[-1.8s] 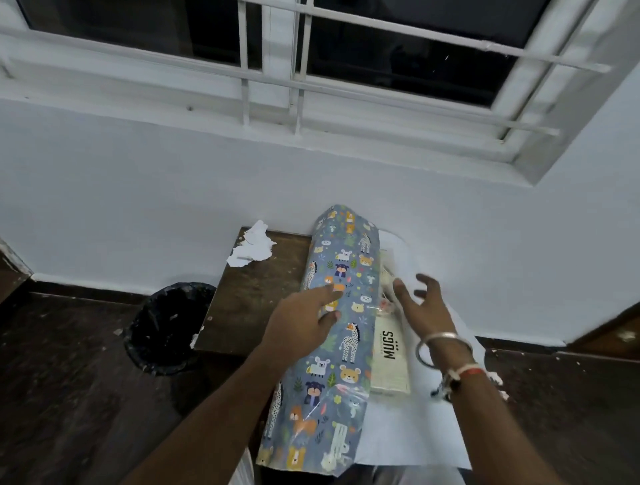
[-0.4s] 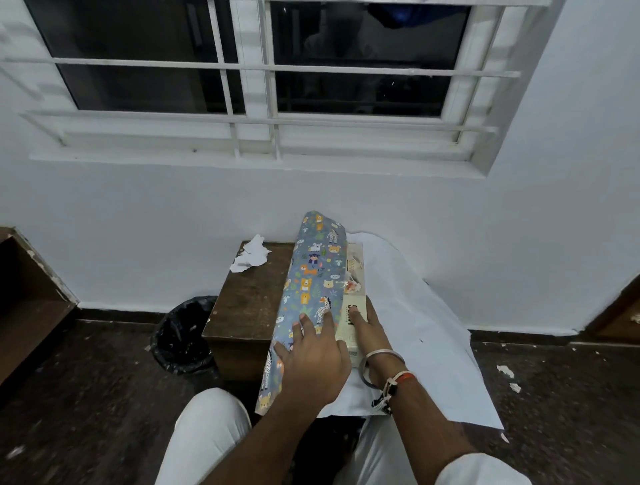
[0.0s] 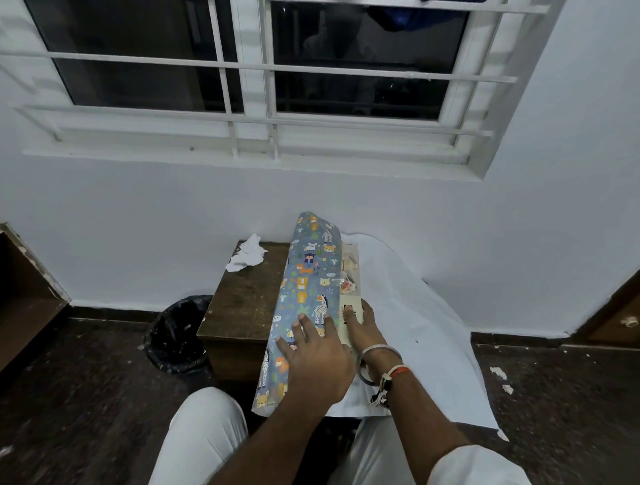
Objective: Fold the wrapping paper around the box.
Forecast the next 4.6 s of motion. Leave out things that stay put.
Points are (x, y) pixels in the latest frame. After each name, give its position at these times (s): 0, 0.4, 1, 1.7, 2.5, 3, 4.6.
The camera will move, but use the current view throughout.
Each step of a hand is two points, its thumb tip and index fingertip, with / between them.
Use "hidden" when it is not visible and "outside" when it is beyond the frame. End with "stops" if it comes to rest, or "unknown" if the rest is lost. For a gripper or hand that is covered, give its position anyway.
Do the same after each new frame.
blue animal-print wrapping paper: (308, 298) (308, 297) (310, 306) (281, 303) (282, 297) (281, 292) (293, 262)
cream MUGS box: (350, 300) (349, 296) (349, 297) (318, 292) (315, 295) (315, 301) (315, 301)
left hand: (341, 368)/(324, 357) (353, 359)/(327, 314) (295, 302)/(283, 294) (267, 295)/(255, 281) (278, 300)/(272, 278) (289, 303)/(277, 281) unknown
right hand: (345, 307)/(355, 300) (325, 293)/(360, 301) (329, 301)/(358, 302) (297, 296)/(322, 296) (299, 291)/(320, 295) (420, 312)/(457, 317) (291, 269)/(292, 246)

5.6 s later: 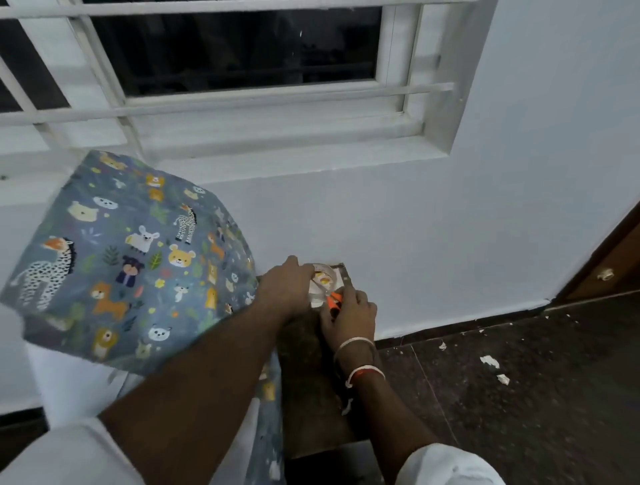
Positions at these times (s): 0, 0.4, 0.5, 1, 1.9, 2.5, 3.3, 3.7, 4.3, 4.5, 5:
blue animal-print wrapping paper: (165, 285) (165, 285) (165, 285) (165, 285) (297, 421) (301, 426) stops
roll of clear tape: (321, 278) (322, 277) (318, 268) (256, 229) (3, 293) (168, 364) (163, 405) outside outside outside (156, 421)
orange-handled scissors: (333, 298) (343, 298) (341, 298) (303, 349) outside (341, 431) (315, 420) (305, 417) stops
left hand: (307, 296)/(307, 275) (313, 294)/(311, 286) (312, 285)/(309, 277) (256, 253)/(247, 244) (38, 322)/(34, 324) (174, 397)/(168, 403) (152, 403)/(168, 416) outside outside outside (123, 397)/(141, 387)
right hand: (326, 304)/(338, 293) (341, 295)/(346, 296) (341, 296)/(345, 295) (262, 358)/(286, 348) outside (334, 427)/(330, 412) (195, 451)/(194, 411) outside outside outside (162, 418)/(169, 413)

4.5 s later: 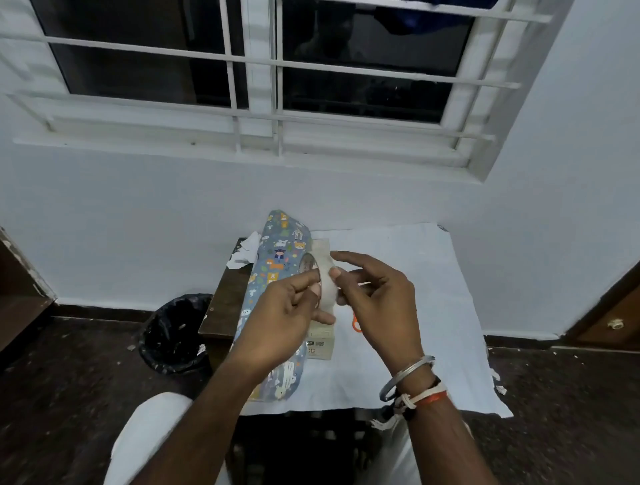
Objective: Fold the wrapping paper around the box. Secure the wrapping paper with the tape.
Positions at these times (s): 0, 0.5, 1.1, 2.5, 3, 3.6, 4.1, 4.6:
roll of clear tape: (318, 280) (307, 263) (306, 273) (299, 282) (315, 264) (323, 252) (321, 247) (324, 251)
left hand: (316, 284)/(338, 271) (301, 245)/(307, 244) (293, 250)/(301, 248) (283, 245)/(287, 244) (298, 250)/(306, 258) (323, 268)/(322, 268) (321, 270)/(316, 270) (325, 273)/(320, 275)
right hand: (336, 271)/(335, 254) (312, 262)/(313, 263) (313, 277)/(308, 264) (320, 277)/(322, 282) (333, 248)/(338, 250) (327, 256)/(333, 236) (326, 257)/(314, 247) (329, 266)/(318, 254)

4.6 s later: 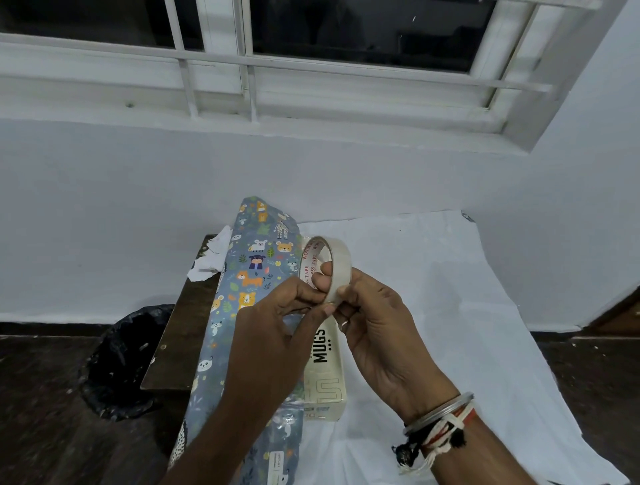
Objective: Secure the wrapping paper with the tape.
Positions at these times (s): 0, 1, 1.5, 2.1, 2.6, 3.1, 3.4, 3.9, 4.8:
roll of clear tape: (326, 268) (313, 270) (317, 280) (314, 282) (317, 291) (318, 320) (321, 337) (318, 355) (314, 360)
left hand: (328, 302)/(321, 307) (319, 294)/(311, 303) (324, 301)/(316, 304) (325, 296)/(314, 300) (331, 299)/(319, 302) (345, 307)/(309, 310) (355, 321)/(337, 300) (339, 315)/(335, 294) (341, 321)/(328, 265)
right hand: (334, 292)/(317, 279) (340, 282)/(337, 280) (348, 287)/(343, 299) (342, 286)/(337, 288) (333, 291)/(340, 292) (339, 283)/(345, 288) (343, 280)/(346, 284) stops

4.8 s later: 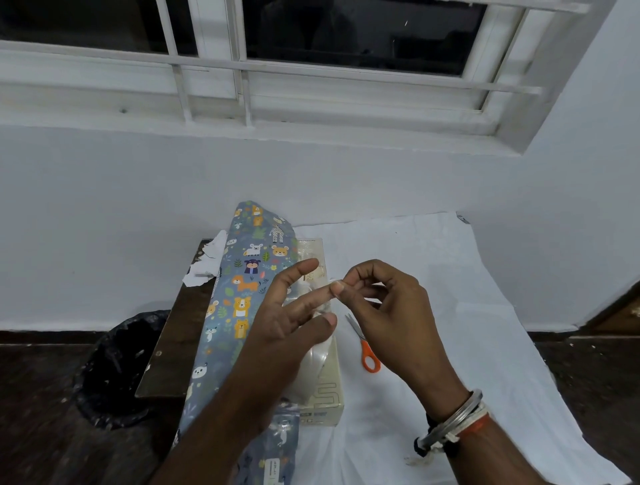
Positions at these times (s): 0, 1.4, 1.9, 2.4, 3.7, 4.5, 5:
roll of clear tape: (310, 365) (276, 368) (287, 372) (271, 373) (295, 380) (275, 378) (274, 379)
orange-handled scissors: (365, 346) (342, 307) (355, 296) (358, 354) (358, 354) (364, 352) (353, 331)
left hand: (337, 325)/(324, 268) (290, 299)/(307, 277) (304, 303)/(311, 267) (298, 303)/(305, 268) (323, 333)/(310, 264) (302, 316)/(318, 291) (296, 317)/(309, 285)
right hand: (337, 284)/(344, 287) (329, 326)/(334, 319) (340, 319)/(359, 306) (357, 321)/(357, 312) (328, 293)/(319, 285) (368, 355)/(370, 340) (345, 355)/(342, 363)

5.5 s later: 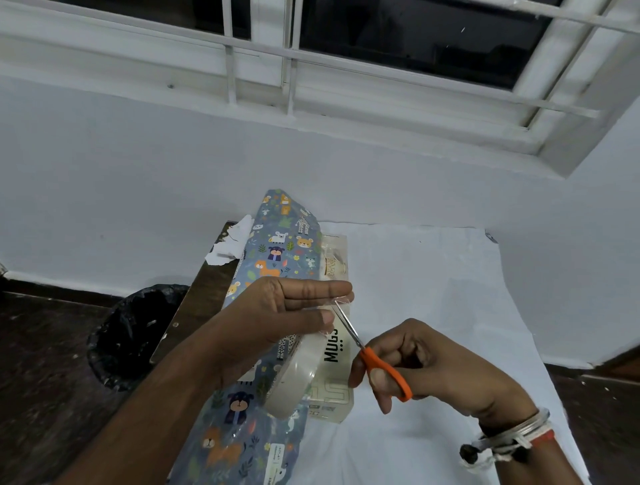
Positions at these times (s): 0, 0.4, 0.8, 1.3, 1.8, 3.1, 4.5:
roll of clear tape: (294, 376) (295, 380) (294, 377) (292, 375) (280, 356) (285, 330) (300, 319)
orange-handled scissors: (368, 353) (370, 351) (365, 347) (354, 352) (339, 317) (334, 325) (334, 325)
small piece of clear tape: hidden hidden hidden (333, 287) (310, 257) (331, 245) (336, 247)
left hand: (328, 321)/(346, 289) (331, 328)/(351, 298) (328, 325)/(347, 291) (326, 326)/(341, 277) (308, 307)/(312, 235) (310, 285)/(296, 207) (307, 269)/(281, 219)
right hand: (365, 373)/(350, 379) (367, 373)/(355, 377) (366, 371)/(357, 374) (353, 377)/(340, 370) (333, 321)/(346, 311) (343, 238)/(359, 231) (338, 239)/(349, 232)

